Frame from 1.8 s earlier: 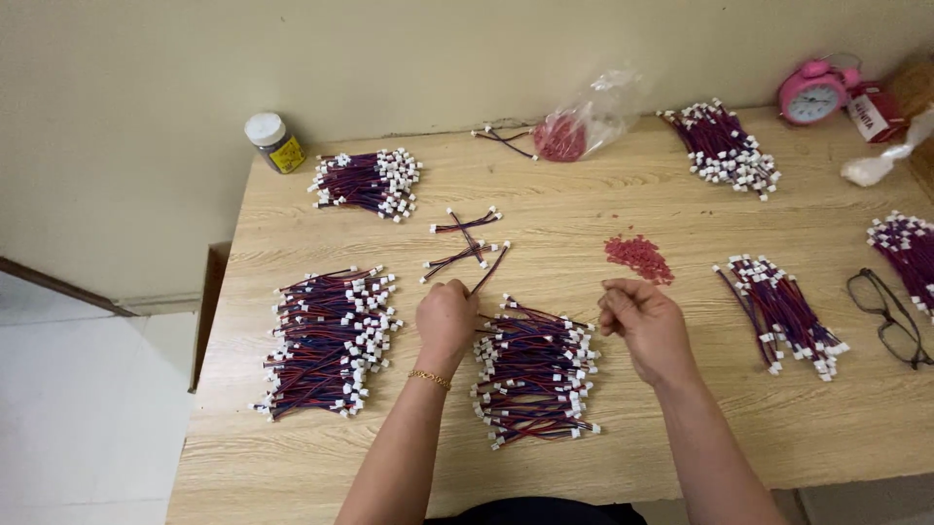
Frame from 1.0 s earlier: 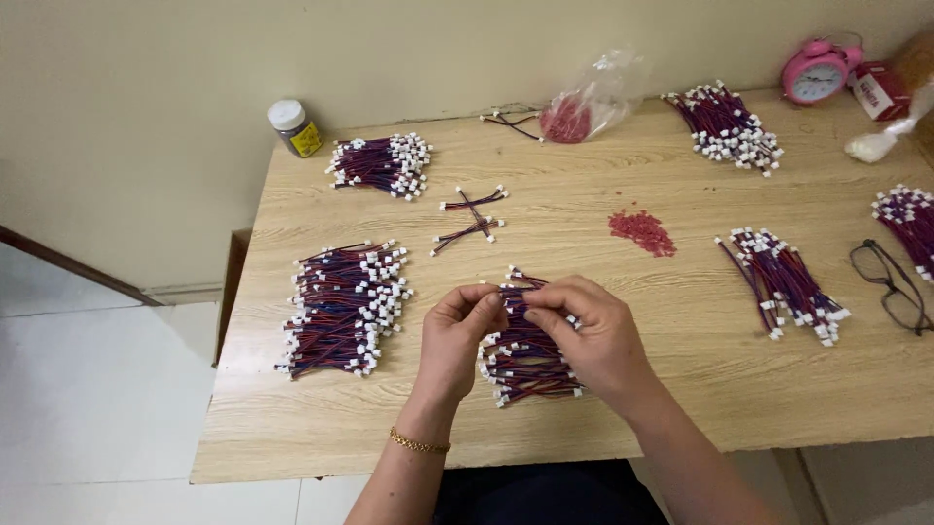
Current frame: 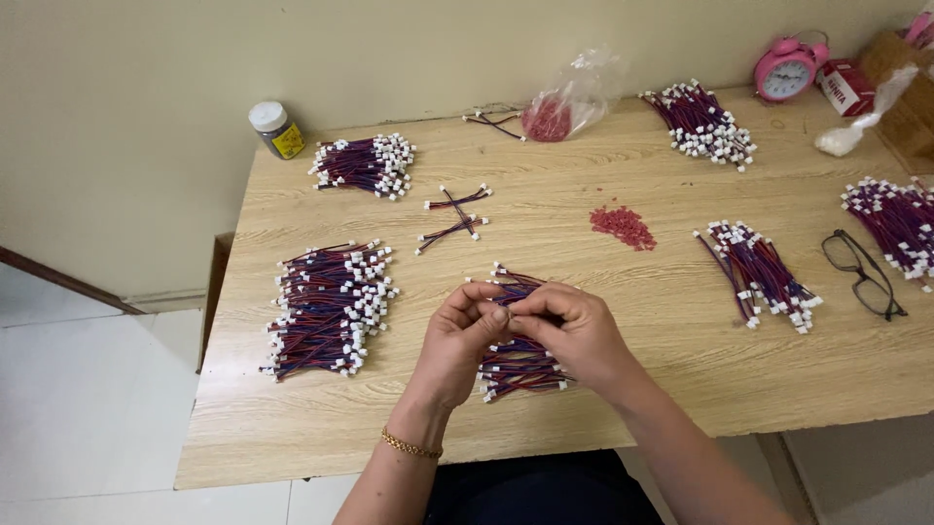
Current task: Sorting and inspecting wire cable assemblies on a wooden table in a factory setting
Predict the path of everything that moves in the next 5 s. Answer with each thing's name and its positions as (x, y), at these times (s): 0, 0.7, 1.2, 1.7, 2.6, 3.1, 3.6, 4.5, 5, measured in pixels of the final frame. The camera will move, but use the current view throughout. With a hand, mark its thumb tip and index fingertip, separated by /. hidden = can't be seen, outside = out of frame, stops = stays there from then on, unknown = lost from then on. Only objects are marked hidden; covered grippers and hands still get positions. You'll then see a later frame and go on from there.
red and blue cable with white plugs: (518, 308) (495, 287) hidden hidden hidden hidden hidden hidden hidden
red and blue cable with white plugs: (448, 227) (448, 227) (477, 226) (500, 212) (522, 262) (512, 280) (531, 275) (504, 293) (508, 298)
left hand: (503, 311)/(497, 293) (441, 263)/(445, 254) (449, 243)/(447, 240) (467, 234)/(467, 227) (473, 280)/(473, 267) (488, 288)/(491, 280) (493, 291)/(486, 274) (497, 300)/(491, 274) (502, 308)/(499, 286)
right hand: (511, 320)/(510, 310) (502, 295)/(490, 290) (632, 257)/(629, 246) (620, 273)/(622, 261) (613, 266)/(620, 261) (523, 285)/(519, 275) (505, 285)/(504, 276) (497, 303)/(497, 293) (507, 315)/(502, 305)

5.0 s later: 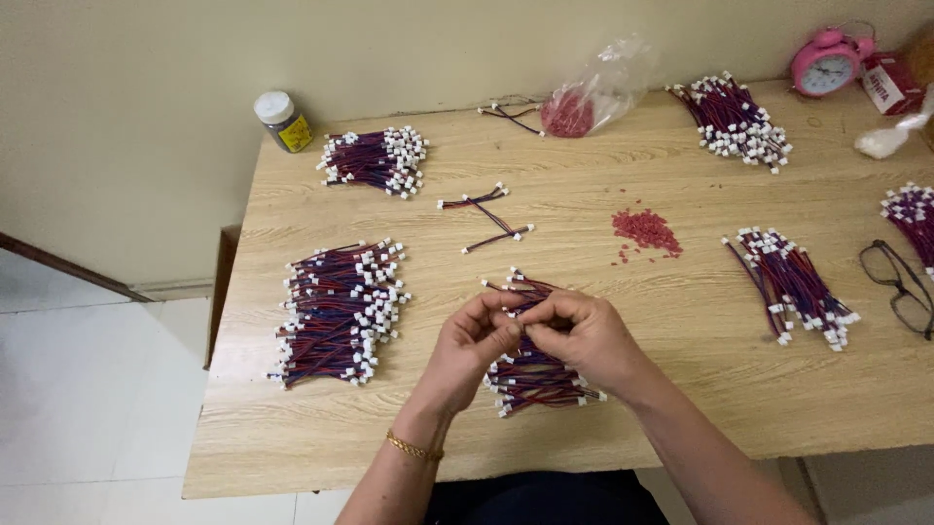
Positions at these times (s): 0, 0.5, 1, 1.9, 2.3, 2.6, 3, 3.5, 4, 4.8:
red and blue cable with white plugs: (496, 239) (496, 242) (491, 246) (523, 279) (524, 287) (524, 289) (532, 295) (529, 293) hidden hidden
red and blue cable with white plugs: (492, 217) (492, 217) (492, 217) (492, 217) (492, 217) (492, 217) (492, 217) (492, 217) (493, 224) (524, 230)
left hand: (521, 326)/(518, 300) (468, 262)/(461, 244) (471, 261)/(465, 258) (502, 277)/(504, 268) (514, 295)/(510, 279) (513, 292)/(508, 273) (515, 297)/(509, 273) (516, 305)/(520, 278) (465, 208)/(473, 193) (489, 251)/(490, 241)
right hand: (527, 332)/(522, 322) (590, 285)/(589, 276) (610, 265)/(615, 266) (531, 285)/(526, 275) (526, 296)/(518, 286) (520, 299)/(519, 292) (533, 299)/(523, 294) (525, 304)/(517, 295) (619, 276)/(621, 266) (625, 265)/(629, 266)

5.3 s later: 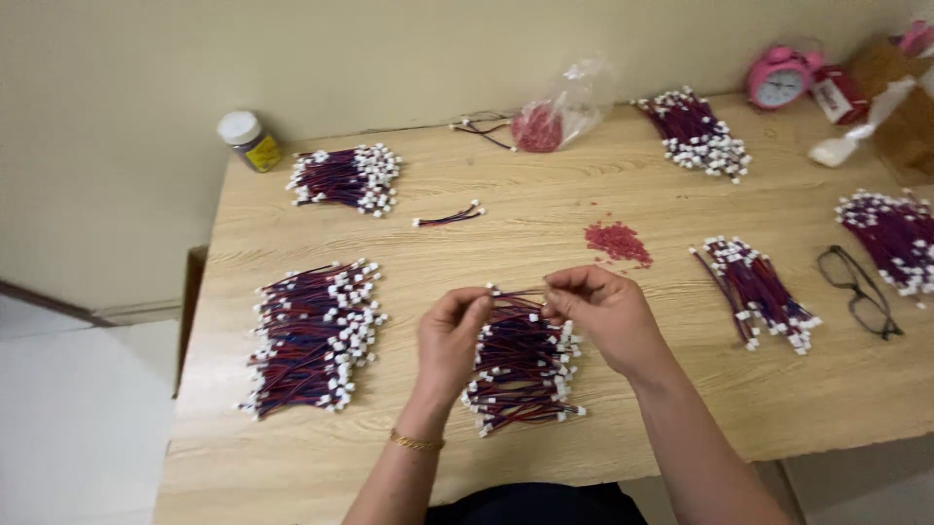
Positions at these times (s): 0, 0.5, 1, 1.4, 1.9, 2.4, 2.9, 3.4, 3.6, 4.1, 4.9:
red and blue cable with white plugs: (518, 296) (520, 317) (520, 329) (517, 324) (503, 304) hidden hidden hidden hidden hidden hidden
red and blue cable with white plugs: (450, 220) (450, 220) (450, 220) (450, 220) (450, 220) (451, 220) (468, 239) (493, 265) (499, 279) (525, 289) (534, 294)
left hand: (486, 299)/(486, 290) (503, 315)/(500, 299) (507, 328)/(499, 303) (504, 330)/(495, 294) (489, 322)/(487, 295) (417, 224)/(417, 206) (443, 239)/(442, 236) (465, 296)/(461, 289) (464, 304)/(461, 297) (484, 303)/(486, 292) (488, 316)/(477, 294)
right hand: (550, 296)/(551, 280) (515, 317)/(515, 311) (513, 331)/(515, 323) (517, 336)/(510, 327) (502, 328)/(494, 320) (604, 291)/(605, 278) (594, 277)/(602, 277) (591, 281)/(598, 276) (596, 275)/(601, 276) (541, 297)/(533, 296) (499, 315)/(495, 310)

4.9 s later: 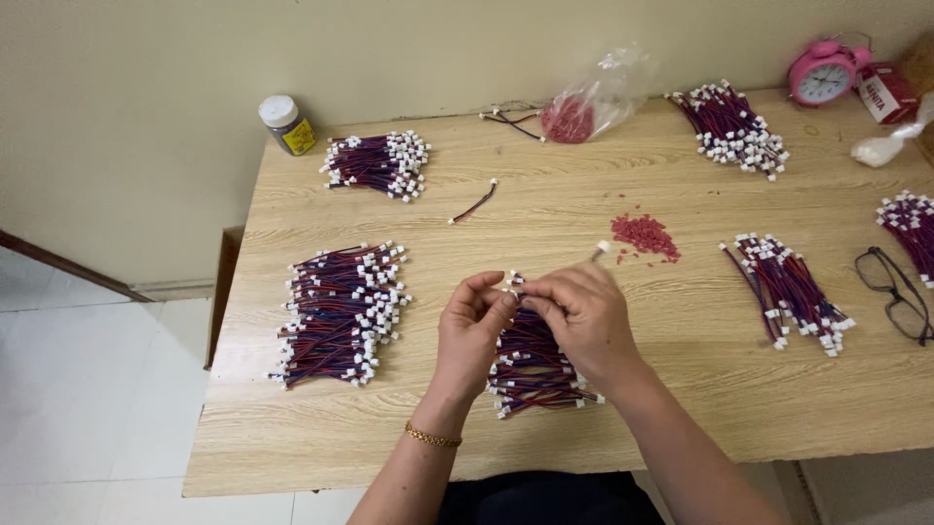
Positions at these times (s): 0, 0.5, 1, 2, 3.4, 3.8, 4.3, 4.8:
red and blue cable with white plugs: (559, 277) (553, 284) (532, 299) hidden hidden hidden hidden hidden
red and blue cable with white plugs: (476, 204) (476, 204) (476, 204) (478, 201) (558, 277) (563, 278) (554, 284) (531, 299)
left hand: (512, 297)/(502, 275) (520, 303)/(510, 277) (514, 303)/(507, 276) (457, 238)/(445, 217) (505, 282)/(508, 275) (512, 291)/(505, 275) (521, 297)/(513, 275) (518, 301)/(511, 275)
right hand: (524, 294)/(521, 288) (523, 305)/(527, 297) (527, 307)/(521, 298) (612, 272)/(625, 267) (527, 289)/(521, 277) (529, 292)/(523, 279) (526, 295)/(525, 294) (520, 303)/(518, 295)

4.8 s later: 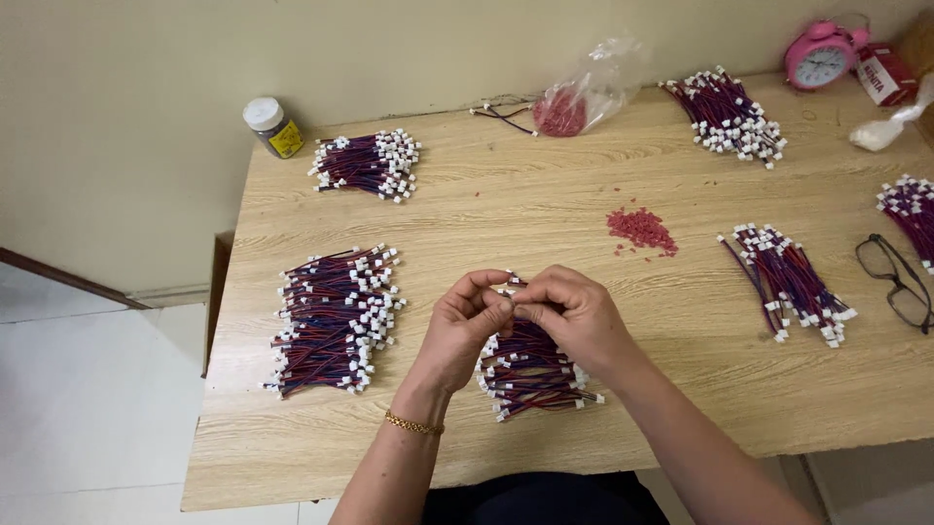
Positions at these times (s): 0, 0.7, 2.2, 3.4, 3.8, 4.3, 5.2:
red and blue cable with white plugs: (525, 303) (513, 286) hidden hidden hidden hidden hidden
bundle of red and blue cables: (533, 356) (533, 356) (520, 356) (777, 273) (793, 277) stops
left hand: (513, 303)/(506, 277) (502, 303)/(500, 277) (528, 384)/(483, 316) (517, 370)/(484, 320) (518, 373)/(488, 322) (517, 377)/(489, 324) (339, 372)/(293, 366)
right hand: (515, 306)/(512, 298) (513, 294)/(511, 278) (525, 397)/(512, 324) (743, 268)/(795, 238) (682, 247)/(731, 218) (443, 224)/(459, 189) (460, 207)/(465, 141)

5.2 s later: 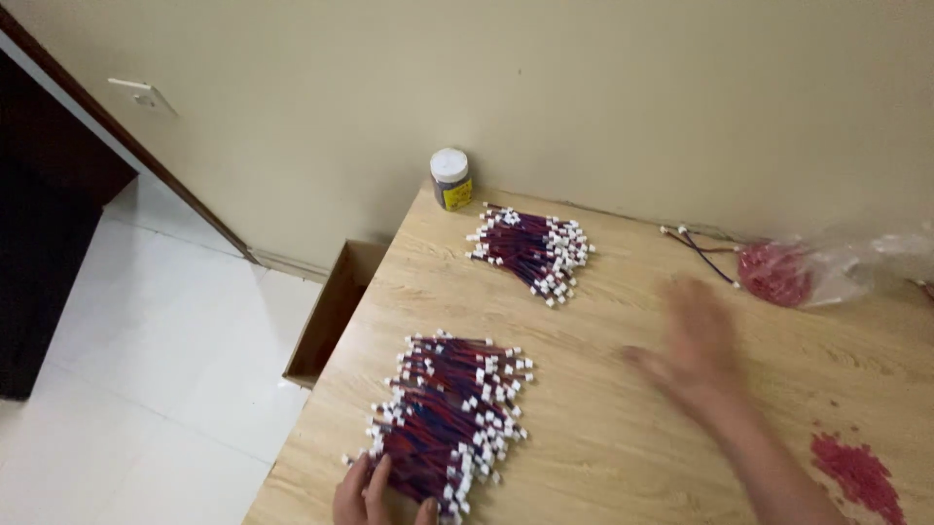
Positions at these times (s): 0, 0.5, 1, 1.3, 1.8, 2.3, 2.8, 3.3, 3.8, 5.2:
large bundle of red and blue cables: (445, 423) (445, 417) (445, 412) (453, 376) (515, 256) stops
small bundle of red and blue cables: (531, 249) (525, 246) (567, 275) (630, 394) (619, 483) (608, 491) (620, 502) (622, 499) outside (670, 406)
red and blue cable with white plugs: hidden hidden hidden hidden hidden (594, 415) (587, 405) (596, 376) (619, 410) (656, 509)
right hand: (628, 351)/(666, 284) (505, 278)/(522, 200) (533, 279)/(554, 233) (599, 405)/(618, 346) (590, 501)/(598, 423) outside/(645, 446) outside outside/(612, 468) outside (819, 504)/(825, 476)

